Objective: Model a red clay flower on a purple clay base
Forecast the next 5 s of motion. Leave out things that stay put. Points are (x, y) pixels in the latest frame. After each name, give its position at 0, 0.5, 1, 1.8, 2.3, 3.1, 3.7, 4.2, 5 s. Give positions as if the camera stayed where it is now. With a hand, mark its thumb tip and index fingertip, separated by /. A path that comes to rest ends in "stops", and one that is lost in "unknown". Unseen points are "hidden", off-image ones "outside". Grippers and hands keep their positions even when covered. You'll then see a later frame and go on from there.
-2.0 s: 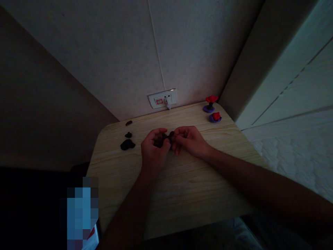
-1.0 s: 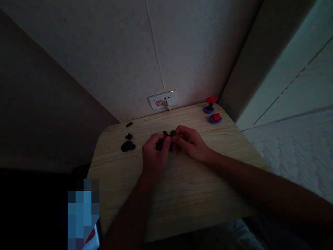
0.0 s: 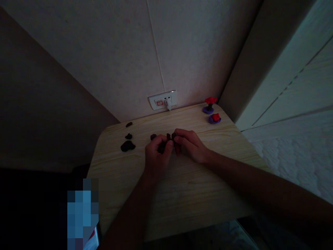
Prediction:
left hand: (172, 140)/(170, 149) (172, 141)/(171, 149) (172, 141)/(172, 149) (171, 141)/(169, 149) (171, 137)/(171, 140) (167, 134)/(166, 136) (167, 133)/(167, 140) (164, 132)/(164, 139) (164, 132)/(166, 136)
right hand: (174, 138)/(178, 147) (174, 138)/(177, 147) (174, 138)/(177, 148) (173, 135)/(175, 143) (172, 137)/(175, 142) (166, 142)/(171, 144) (169, 137)/(170, 146) (168, 137)/(171, 142) (171, 133)/(173, 133)

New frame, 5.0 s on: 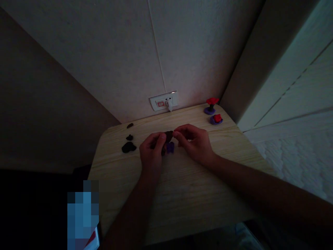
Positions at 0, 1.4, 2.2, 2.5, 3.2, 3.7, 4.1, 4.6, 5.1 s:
dark brown clay lump: (166, 139) (165, 146) (165, 149) (166, 153) (165, 149) (156, 146) (160, 147) (165, 150) (157, 149)
left hand: (165, 134)/(167, 138) (165, 134)/(169, 143) (169, 136)/(167, 143) (171, 136)/(169, 136) (180, 144)/(177, 138) (165, 135)/(168, 139) (167, 136)/(169, 147) (167, 136)/(171, 151) (151, 133)/(163, 141)
right hand: (172, 134)/(174, 134) (173, 138)/(167, 140) (168, 146)/(164, 141) (173, 141)/(167, 141) (173, 134)/(175, 149) (168, 145)/(171, 143) (168, 148)/(166, 144) (172, 142)/(169, 144) (170, 143)/(170, 150)

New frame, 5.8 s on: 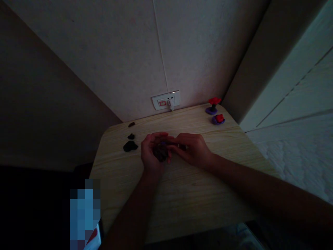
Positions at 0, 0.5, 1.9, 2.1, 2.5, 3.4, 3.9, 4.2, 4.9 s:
dark brown clay lump: (161, 151) (163, 148) (164, 153) (159, 149) (159, 151) (164, 148) (169, 147) (168, 148) hidden
left hand: (150, 133)/(167, 136) (159, 134)/(172, 140) (170, 136)/(169, 126) (166, 136)/(165, 126) (160, 140)/(161, 132) (162, 134)/(172, 133) (169, 133)/(174, 132) (164, 133)/(168, 132) (138, 128)/(147, 143)
right hand: (168, 148)/(166, 144) (171, 149)/(169, 152) (172, 148)/(173, 155) (172, 147)/(171, 153) (171, 149)/(170, 151) (167, 158)/(163, 142) (171, 152)/(166, 141) (166, 155)/(165, 137) (174, 134)/(173, 133)

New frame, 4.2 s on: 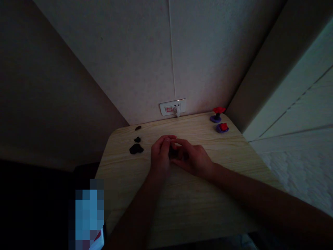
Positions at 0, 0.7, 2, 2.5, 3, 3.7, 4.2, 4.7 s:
dark brown clay lump: (173, 152) hidden (151, 142) (161, 145) (159, 147) (162, 147) stops
small oblong brown clay piece: (138, 128) (138, 128) (173, 128) (169, 137) hidden hidden hidden hidden
left hand: (171, 137)/(174, 137) (146, 132)/(153, 146) (156, 133)/(161, 132) (170, 140)/(171, 138) (169, 140)/(172, 140) (170, 141)/(172, 144) (168, 138)/(171, 143) (172, 140)/(172, 139)
right hand: (171, 160)/(171, 142) (180, 139)/(178, 138) (174, 131)/(173, 128) (170, 145)/(171, 139) (172, 142)/(171, 140) (170, 145)/(173, 143) (170, 142)/(172, 142) (173, 140)/(175, 136)

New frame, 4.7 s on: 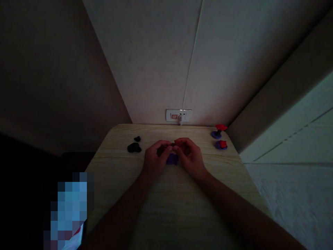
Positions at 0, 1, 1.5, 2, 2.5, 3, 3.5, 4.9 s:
left hand: (172, 147)/(173, 145) (171, 145)/(169, 145) (171, 144)/(170, 144) (173, 146)/(171, 145) (170, 142)/(169, 144) (172, 143)/(172, 145) (172, 144)/(171, 147) (164, 139)/(164, 142)
right hand: (173, 147)/(176, 144) (174, 146)/(174, 148) (172, 148)/(173, 145) (172, 151)/(175, 149) (174, 146)/(175, 146) (175, 146)/(176, 143) (173, 148)/(175, 142) (171, 155)/(169, 154)

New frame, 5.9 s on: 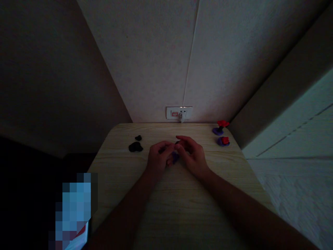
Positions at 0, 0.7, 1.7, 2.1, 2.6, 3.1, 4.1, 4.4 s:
dark brown clay lump: (164, 149) (166, 152) (166, 155) (165, 156) (168, 155) (170, 155) (166, 155) (166, 154)
left hand: (178, 144)/(174, 149) (170, 137)/(173, 143) (168, 135)/(168, 148) (163, 135)/(168, 147) (169, 138)/(171, 147) (171, 140)/(173, 148) (173, 139)/(169, 150) (173, 138)/(169, 148)
right hand: (176, 146)/(175, 139) (172, 154)/(168, 151) (163, 162)/(161, 153) (162, 165)/(162, 149) (163, 158)/(164, 151) (166, 159)/(168, 159) (164, 161)/(165, 150) (167, 158)/(167, 153)

